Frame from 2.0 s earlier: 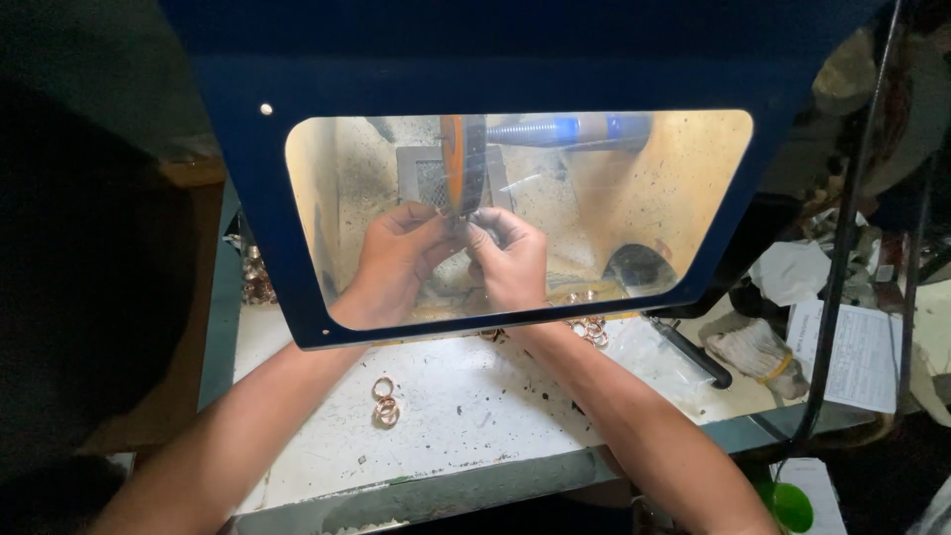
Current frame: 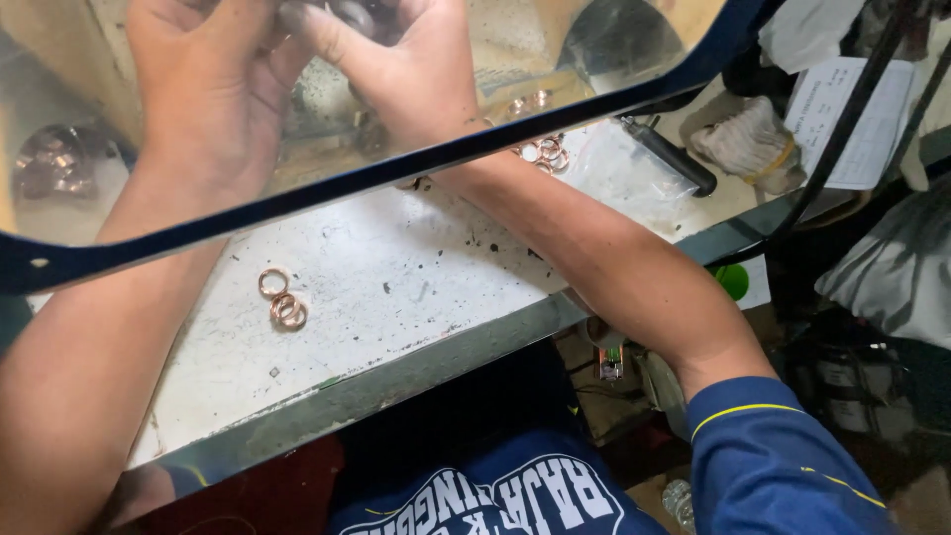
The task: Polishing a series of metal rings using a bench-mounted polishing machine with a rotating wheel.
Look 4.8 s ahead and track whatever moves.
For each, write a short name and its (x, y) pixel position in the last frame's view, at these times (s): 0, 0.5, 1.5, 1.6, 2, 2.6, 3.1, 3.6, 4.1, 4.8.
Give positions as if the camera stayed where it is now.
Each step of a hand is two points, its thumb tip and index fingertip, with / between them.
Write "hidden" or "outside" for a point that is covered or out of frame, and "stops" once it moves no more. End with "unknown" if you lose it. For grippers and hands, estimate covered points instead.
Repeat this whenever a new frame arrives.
rose-gold metal ring: hidden outside outside outside outside (285, 1) (289, 23) (318, 29) (301, 12) outside
left hand: outside outside outside outside outside outside (285, 10)/outside (307, 31)/(276, 18) (299, 25)/outside outside

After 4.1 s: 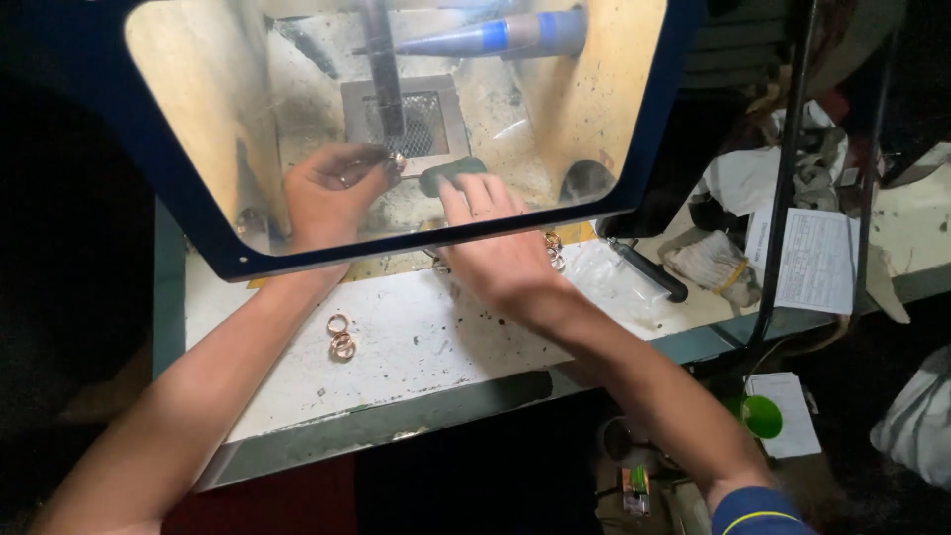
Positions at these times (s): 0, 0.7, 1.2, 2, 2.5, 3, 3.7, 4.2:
rose-gold metal ring: (397, 162) (395, 148) (395, 150) (398, 146) hidden hidden (392, 143) (360, 161)
left hand: (394, 168)/(377, 150) (393, 146)/(378, 144) (391, 159)/(365, 141) (392, 147)/(354, 143) unknown
right hand: (438, 246)/(440, 189) (402, 148)/(399, 137) stops

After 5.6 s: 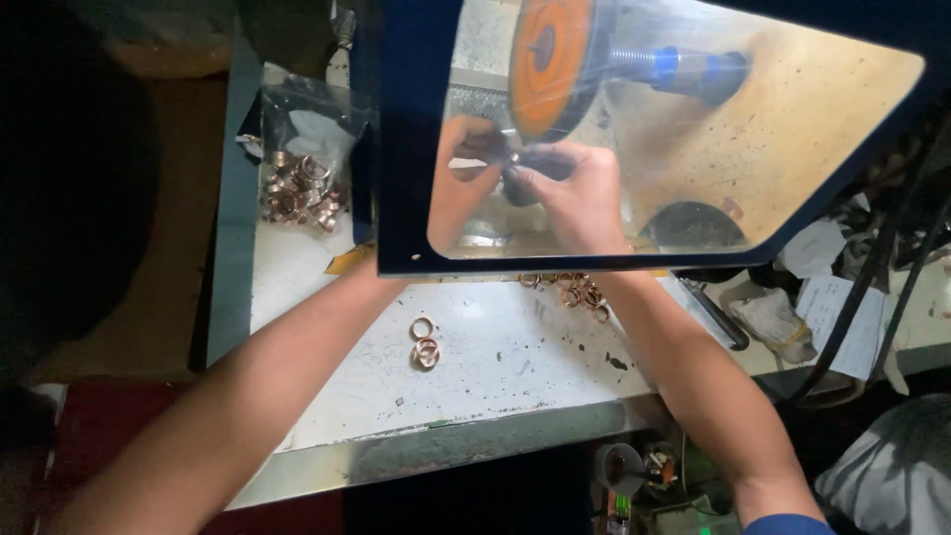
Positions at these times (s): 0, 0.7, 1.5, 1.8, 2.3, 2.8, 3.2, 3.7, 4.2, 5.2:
rose-gold metal ring: (513, 158) (535, 152) (531, 151) (539, 145) hidden hidden hidden hidden hidden hidden
rose-gold metal ring: (426, 351) (426, 351) (426, 351) (426, 351) (426, 351) (443, 346) (457, 343) (473, 339) (491, 184) (490, 149)
left hand: (505, 157)/(499, 128) (530, 149)/(488, 129) (530, 151)/(513, 132) (535, 151)/(520, 123) (487, 149)/(482, 133) (476, 147)/(468, 137) (475, 156)/(467, 141) (486, 167)/(486, 152) (507, 161)/(501, 161) (518, 152)/(478, 121)
right hand: (507, 167)/(515, 151) (527, 158)/(536, 156) (523, 163)/(529, 155) (540, 151)/(531, 155) (570, 279)/(574, 261) (470, 343)/(449, 337) (490, 330)/(474, 326) (480, 352)/(477, 343) (507, 201)/(500, 196) (532, 166)/(533, 157)

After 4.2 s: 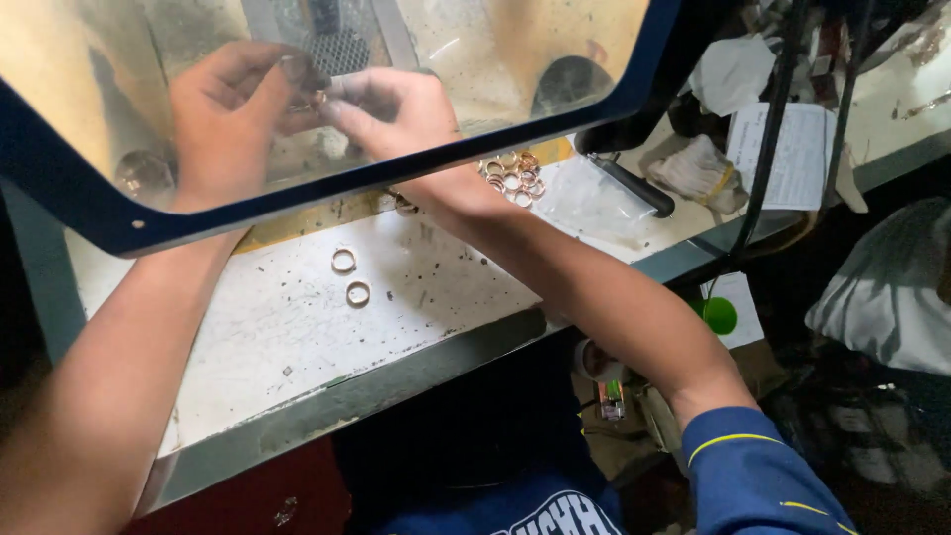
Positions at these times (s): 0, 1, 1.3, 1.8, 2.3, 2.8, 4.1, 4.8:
rose-gold metal ring: (316, 100) (307, 55) (301, 56) (319, 52) (323, 62) (287, 62) (282, 58) (302, 58)
green polishing compound block: (405, 96) (405, 96) (405, 96) (402, 98) (399, 101) (396, 103) (372, 64) (393, 93)
left hand: (306, 63)/(305, 65) (324, 49)/(262, 22) (316, 47)/(258, 30) (316, 52)/(263, 38) (315, 51)/(261, 38) (283, 52)/(243, 29) (281, 61)/(264, 35) (308, 71)/(286, 42)
right hand: (321, 114)/(320, 110) (336, 60)/(337, 49) (331, 61)/(330, 49) (333, 55)/(334, 45) (325, 52)/(328, 47) (421, 111)/(389, 79) (346, 59)/(360, 38) (354, 91)/(353, 55)

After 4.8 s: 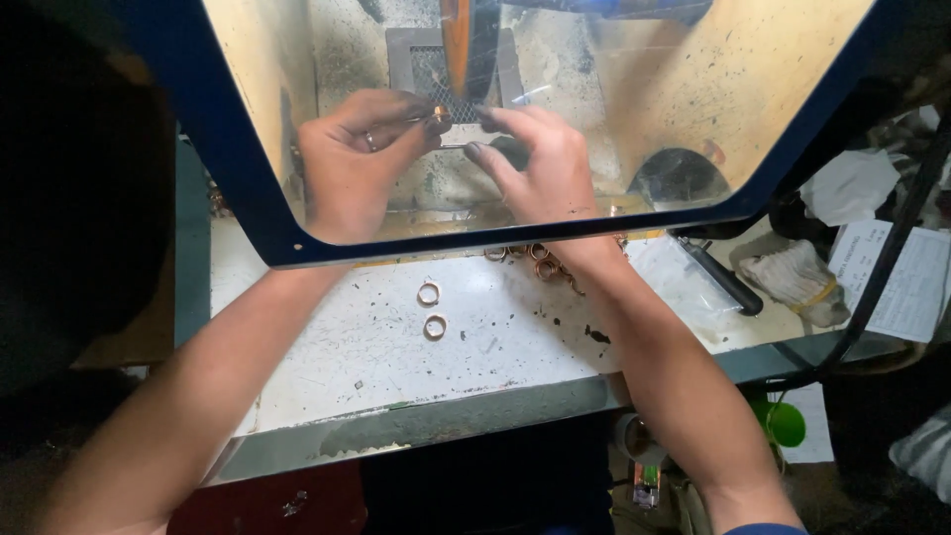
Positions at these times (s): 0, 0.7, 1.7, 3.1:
rose-gold metal ring: (438, 114) (465, 112) (462, 115) (470, 115)
left hand: (444, 129)/(432, 103) (461, 109)/(447, 100) (460, 122)/(432, 100) (466, 117)/(436, 98)
right hand: (472, 146)/(479, 115) (467, 116)/(471, 100) (477, 126)/(475, 110) (480, 117)/(473, 109)

